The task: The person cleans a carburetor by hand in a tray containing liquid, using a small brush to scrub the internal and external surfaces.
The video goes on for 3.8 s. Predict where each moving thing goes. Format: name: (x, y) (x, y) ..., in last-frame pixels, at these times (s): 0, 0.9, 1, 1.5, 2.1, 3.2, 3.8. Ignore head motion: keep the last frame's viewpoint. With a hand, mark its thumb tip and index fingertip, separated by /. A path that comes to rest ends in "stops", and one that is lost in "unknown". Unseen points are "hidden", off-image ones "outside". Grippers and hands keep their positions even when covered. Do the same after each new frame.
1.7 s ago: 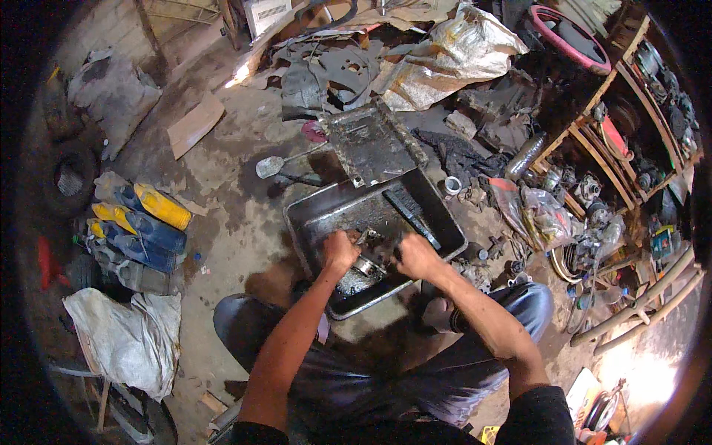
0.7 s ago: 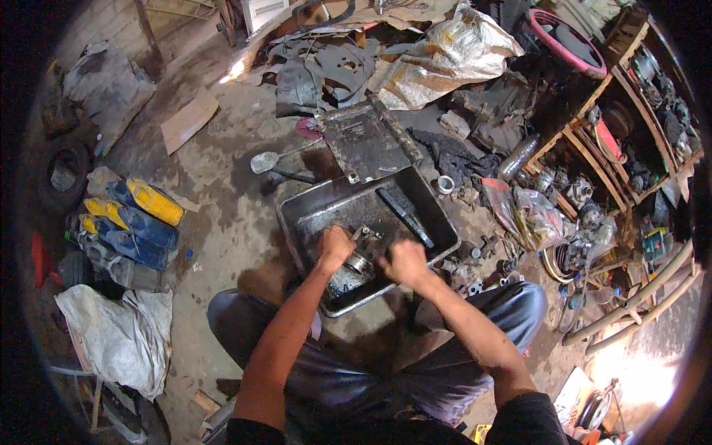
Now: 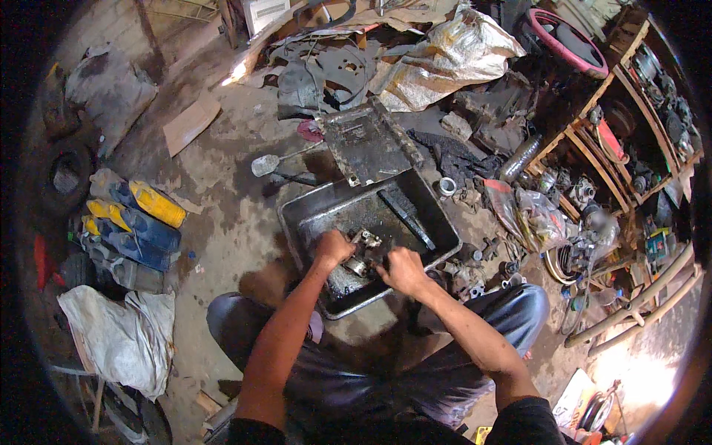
small wooden-handled brush: (385, 254) (406, 230) (392, 260) (385, 241) (393, 243) (392, 223) (403, 221)
right hand: (379, 266)/(389, 259) (395, 250)/(401, 237) (389, 270)/(393, 253) (385, 255)/(391, 244) (390, 254)/(395, 240) (381, 240)/(390, 232) (386, 230)/(399, 233)

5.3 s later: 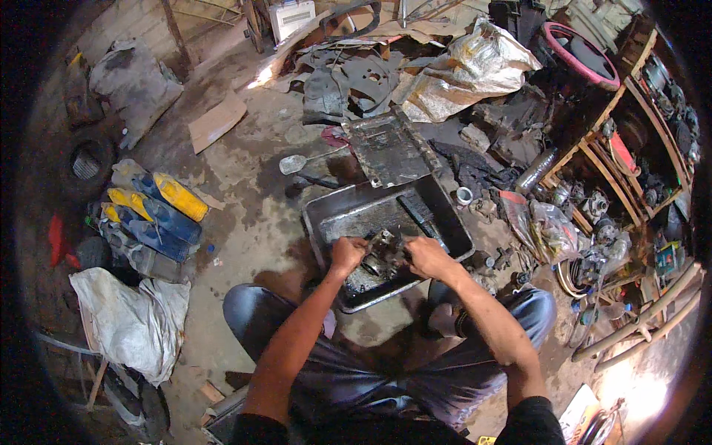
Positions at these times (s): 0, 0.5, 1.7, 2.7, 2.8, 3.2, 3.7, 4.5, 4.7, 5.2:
small wooden-handled brush: (400, 250) (403, 252) (392, 222) (370, 232) (377, 227) (374, 241) (395, 231) (404, 254) (409, 248) (412, 253)
right hand: (405, 260)/(397, 247) (416, 258)/(405, 246) (389, 246)/(398, 238) (388, 244)/(388, 238) (391, 245)/(392, 237) (391, 253)/(390, 244) (392, 251)/(397, 239) (399, 261)/(408, 250) stops

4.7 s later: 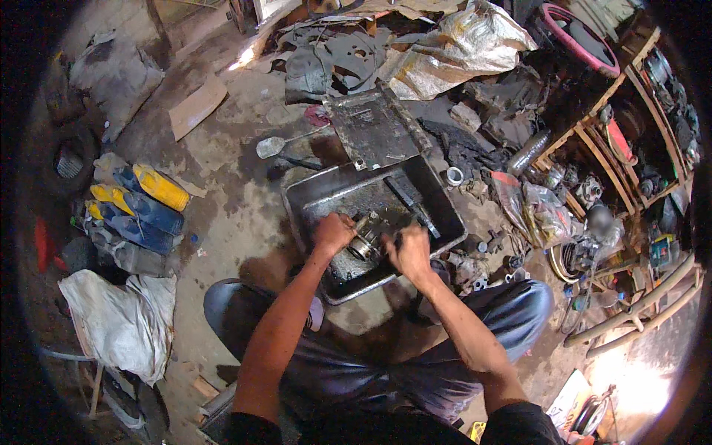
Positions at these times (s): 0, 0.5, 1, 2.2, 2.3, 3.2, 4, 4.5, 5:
metal carburetor: (366, 236) (371, 236) (373, 237) (384, 240) (383, 239) (373, 241) (373, 242) (370, 242) (368, 247)
small wooden-handled brush: (399, 234) (403, 239) (408, 231) (438, 200) (435, 199) (399, 223) (393, 224) (372, 222) (365, 237)
left hand: (357, 233)/(352, 226) (360, 234)/(357, 226) (362, 234)/(357, 228) (385, 264)/(387, 241) (381, 265)/(383, 243) (375, 248)/(372, 224) (376, 248)/(363, 228) (378, 251)/(364, 230) (377, 250)/(363, 234)
right hand: (387, 248)/(397, 234) (389, 250)/(399, 239) (393, 247)/(403, 243) (422, 218)/(431, 208) (418, 218)/(428, 209) (394, 244)/(403, 233) (393, 244)/(395, 230) (386, 240)/(388, 227) (387, 241)/(383, 223)

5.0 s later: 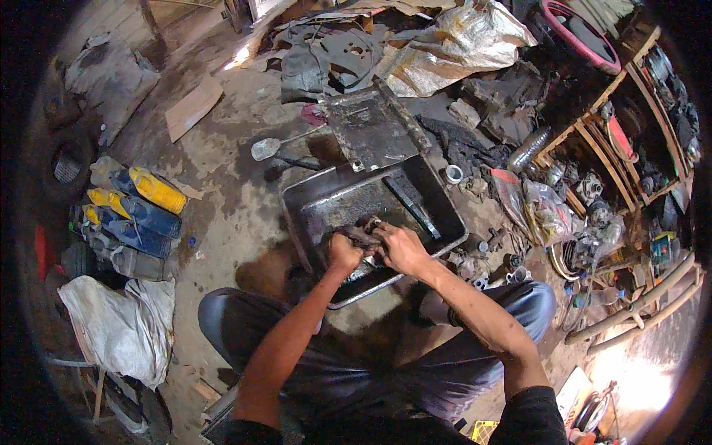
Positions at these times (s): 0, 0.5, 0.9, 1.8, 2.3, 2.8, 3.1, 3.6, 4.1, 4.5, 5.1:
small wooden-handled brush: (364, 237) (378, 220) (380, 231) (378, 228) (384, 224) (391, 214) (372, 230) (373, 231) (388, 226) (373, 233) (384, 228)
left hand: (377, 250)/(361, 234) (374, 249)/(361, 233) (372, 246)/(357, 232) (360, 248)/(359, 232) (370, 246)/(357, 233) (372, 247)/(357, 233) (368, 246)/(359, 233) (376, 247)/(360, 233) (375, 247)/(360, 233) (376, 248)/(362, 234) (365, 247)/(359, 232)

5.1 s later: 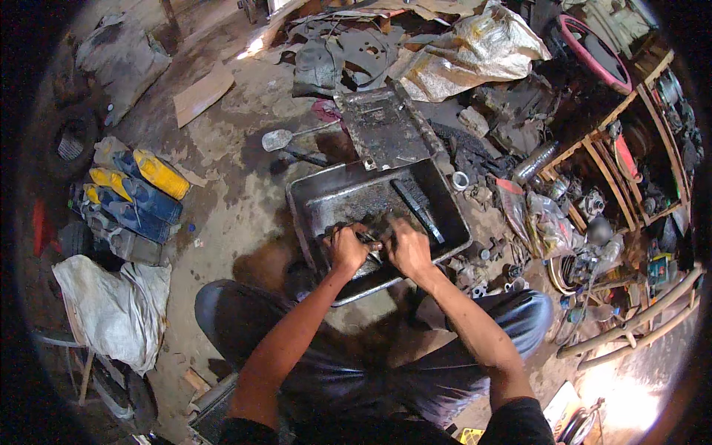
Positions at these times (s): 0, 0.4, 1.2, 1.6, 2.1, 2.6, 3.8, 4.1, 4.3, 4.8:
small wooden-handled brush: (386, 229) (400, 225) (375, 226) (378, 228) (372, 229) (439, 191) (389, 229) (386, 227) (376, 228) (381, 235)
right hand: (391, 241)/(391, 227) (394, 237)/(397, 222) (392, 241)/(391, 223) (394, 240)/(390, 223) (388, 240)/(388, 223) (420, 212)/(423, 206) (392, 251)/(397, 235) (393, 240)/(398, 224) (387, 240)/(389, 225) (390, 242)/(395, 230)

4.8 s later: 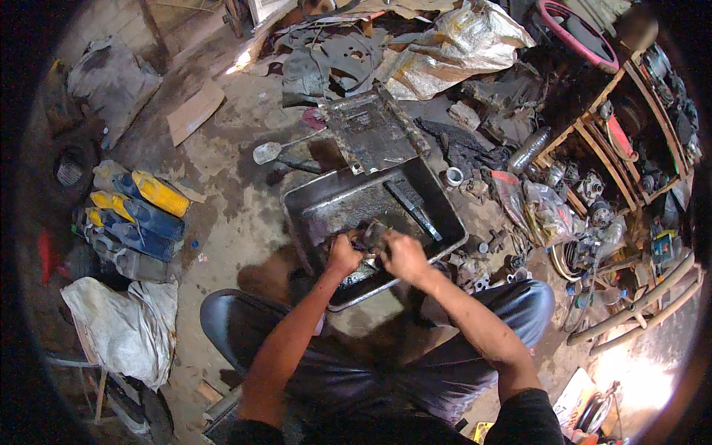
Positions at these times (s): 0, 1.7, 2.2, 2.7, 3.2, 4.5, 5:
small wooden-handled brush: (376, 237) (379, 227) (376, 237) (377, 234) (372, 235) (384, 227) (415, 193)
right hand: (385, 243)/(389, 231) (389, 239)/(391, 223) (383, 232)/(385, 225) (386, 242)/(385, 228) (382, 252)/(382, 237) (383, 239)/(390, 225) (401, 219)/(409, 210)

